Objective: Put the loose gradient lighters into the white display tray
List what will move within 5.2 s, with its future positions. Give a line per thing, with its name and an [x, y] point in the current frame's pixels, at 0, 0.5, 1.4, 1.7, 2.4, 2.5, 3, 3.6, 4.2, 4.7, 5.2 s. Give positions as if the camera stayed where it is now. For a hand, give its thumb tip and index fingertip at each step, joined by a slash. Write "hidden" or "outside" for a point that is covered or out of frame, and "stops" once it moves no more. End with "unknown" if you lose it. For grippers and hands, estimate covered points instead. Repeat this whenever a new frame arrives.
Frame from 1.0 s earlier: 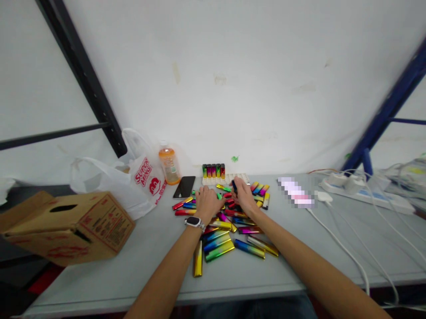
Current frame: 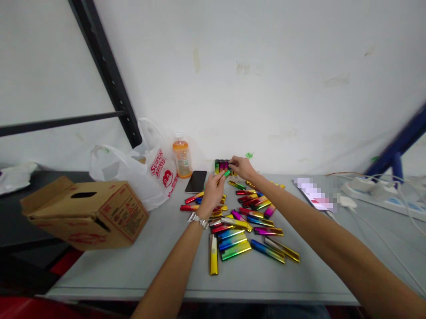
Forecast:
green-gold gradient lighter: [225, 175] [228, 174] [250, 177] [255, 177] [254, 185] [255, 184] [253, 184] [248, 174] [228, 166] stops
green-gold gradient lighter: [238, 185] [238, 185] [238, 185] [238, 185] [235, 189] [236, 190] [236, 190] [232, 183] [221, 180] stops
left hand: [224, 177]/[226, 173] [229, 176]/[221, 178] [234, 181]/[234, 181] [230, 192]/[242, 183] [233, 195]/[234, 190] [234, 195]/[234, 190] [234, 193]/[235, 192] [233, 188]/[234, 186] [224, 185]/[225, 177] [223, 182]/[221, 176] [227, 180]/[220, 180]
right hand: [231, 166]/[229, 166] [231, 164]/[229, 165] [250, 173]/[249, 178] [251, 178]/[252, 177] [254, 174]/[252, 192] [254, 174]/[252, 190] [254, 173]/[250, 190] [249, 174]/[249, 173] [228, 166]/[226, 162] [225, 166]/[223, 165] [225, 165]/[221, 164]

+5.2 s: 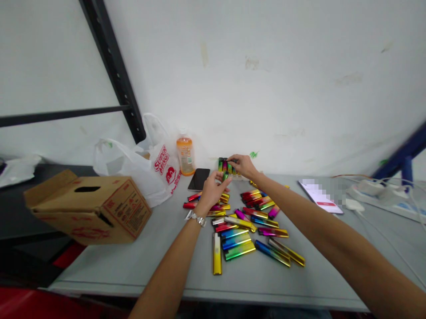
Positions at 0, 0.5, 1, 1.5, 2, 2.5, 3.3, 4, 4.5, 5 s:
green-gold gradient lighter: [225, 177] [224, 178] [228, 182] [234, 183] [236, 185] [236, 181] [225, 165] stops
green-gold gradient lighter: hidden hidden hidden hidden hidden hidden [221, 185] [230, 186] [236, 182] [236, 181]
left hand: [231, 178]/[224, 178] [234, 177]/[229, 185] [234, 177]/[229, 191] [242, 178]/[237, 192] [242, 180]/[239, 192] [228, 176]/[236, 184] [230, 193]/[237, 190] [227, 190]/[233, 188] [234, 185]/[238, 184] [234, 184]/[239, 182]
right hand: [229, 163]/[225, 162] [230, 162]/[227, 161] [239, 166]/[237, 159] [251, 180]/[247, 181] [246, 181]/[243, 184] [239, 178]/[239, 178] [226, 163]/[223, 162] [225, 163]/[226, 164] [251, 165]/[249, 164] [250, 181]/[249, 183]

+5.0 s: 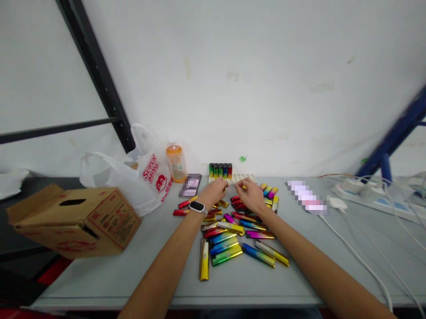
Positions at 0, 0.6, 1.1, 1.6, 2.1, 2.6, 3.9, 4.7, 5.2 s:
green-gold gradient lighter: [225, 187] [230, 190] [225, 185] [219, 188] [222, 188] [226, 185] [207, 174] [211, 172] [211, 172]
green-gold gradient lighter: hidden hidden hidden hidden hidden hidden [216, 202] [226, 185] [224, 190]
left hand: [223, 190]/[228, 187] [230, 194]/[227, 191] [225, 186]/[230, 192] [217, 178]/[223, 193] [219, 176]/[228, 192] [223, 183]/[226, 180] [222, 207]/[214, 200] [230, 188]/[230, 184] [219, 177]/[221, 189]
right hand: [237, 186]/[236, 188] [235, 195]/[236, 192] [237, 192]/[237, 184] [238, 191]/[236, 192] [235, 189]/[236, 194] [228, 177]/[231, 178] [210, 172]/[209, 166] [239, 187]/[238, 189] [239, 189]/[237, 192]

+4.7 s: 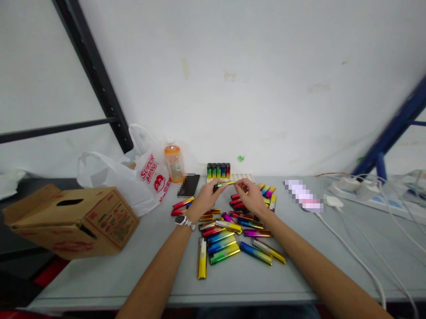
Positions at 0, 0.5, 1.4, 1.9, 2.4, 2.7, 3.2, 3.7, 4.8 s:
green-gold gradient lighter: [224, 184] [222, 189] [217, 187] [218, 187] [225, 193] [231, 180] [228, 172] stops
magenta-gold gradient lighter: hidden hidden hidden hidden hidden hidden hidden [219, 197] [223, 186]
left hand: [228, 186]/[228, 183] [217, 176]/[219, 188] [223, 183]/[222, 193] [224, 184]/[223, 193] unknown
right hand: [237, 186]/[236, 188] [237, 188]/[235, 191] [237, 189]/[235, 191] [236, 189]/[235, 191] [226, 191]/[225, 187] [233, 177]/[233, 175] [228, 171]/[225, 170] [229, 173]/[226, 167] [236, 181]/[233, 183]

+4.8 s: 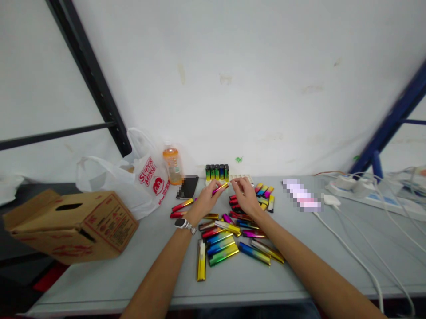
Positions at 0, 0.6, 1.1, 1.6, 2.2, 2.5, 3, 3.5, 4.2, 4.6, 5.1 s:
magenta-gold gradient lighter: [220, 188] [217, 191] [215, 185] [211, 189] [211, 189] [213, 191] [224, 181] [220, 176] stops
blue-gold gradient lighter: hidden hidden hidden hidden hidden hidden [208, 201] [212, 200] [212, 187] [213, 191] [213, 185]
left hand: [224, 188]/[223, 188] [218, 179]/[220, 187] [222, 182]/[222, 184] [217, 183]/[215, 196] [218, 183]/[216, 197] [219, 182]/[218, 199] [211, 191]/[212, 192] [211, 204]/[215, 201] [219, 186]/[220, 184] [222, 186]/[218, 190] [215, 179]/[217, 183]
right hand: [233, 182]/[230, 184] [228, 190]/[226, 194] [230, 188]/[229, 193] [230, 188]/[227, 193] [230, 188]/[227, 193] [226, 190]/[224, 187] [225, 176]/[225, 173] [220, 173]/[219, 172] [225, 173]/[223, 172] [223, 187]/[224, 195] [222, 192]/[223, 197]

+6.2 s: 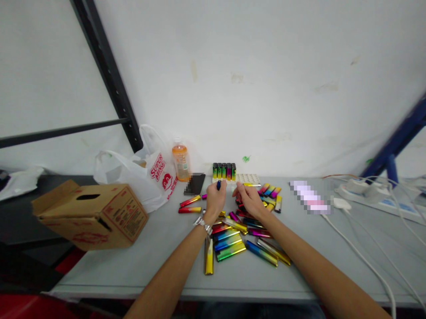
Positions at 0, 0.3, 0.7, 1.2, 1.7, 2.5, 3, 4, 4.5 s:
blue-gold gradient lighter: [218, 186] [222, 187] [229, 188] [223, 172] [223, 172] [225, 171] [225, 171] [225, 171] hidden
magenta-gold gradient lighter: [204, 197] [204, 197] [204, 197] [215, 196] [219, 185] [222, 188] [223, 186] [222, 186] [224, 177]
left hand: [226, 179]/[223, 193] [229, 181]/[226, 193] [224, 182]/[227, 184] [214, 197]/[218, 195] [222, 187]/[224, 184] [226, 178]/[223, 185] [222, 175]/[227, 191] [216, 175]/[230, 186] [221, 189]/[220, 187]
right hand: [238, 183]/[233, 198] [233, 186]/[231, 187] [232, 185]/[232, 180] [224, 171]/[223, 169] [223, 171]/[223, 170] [228, 190]/[230, 196] [237, 186]/[241, 196] [231, 185]/[235, 192] [225, 173]/[224, 170]

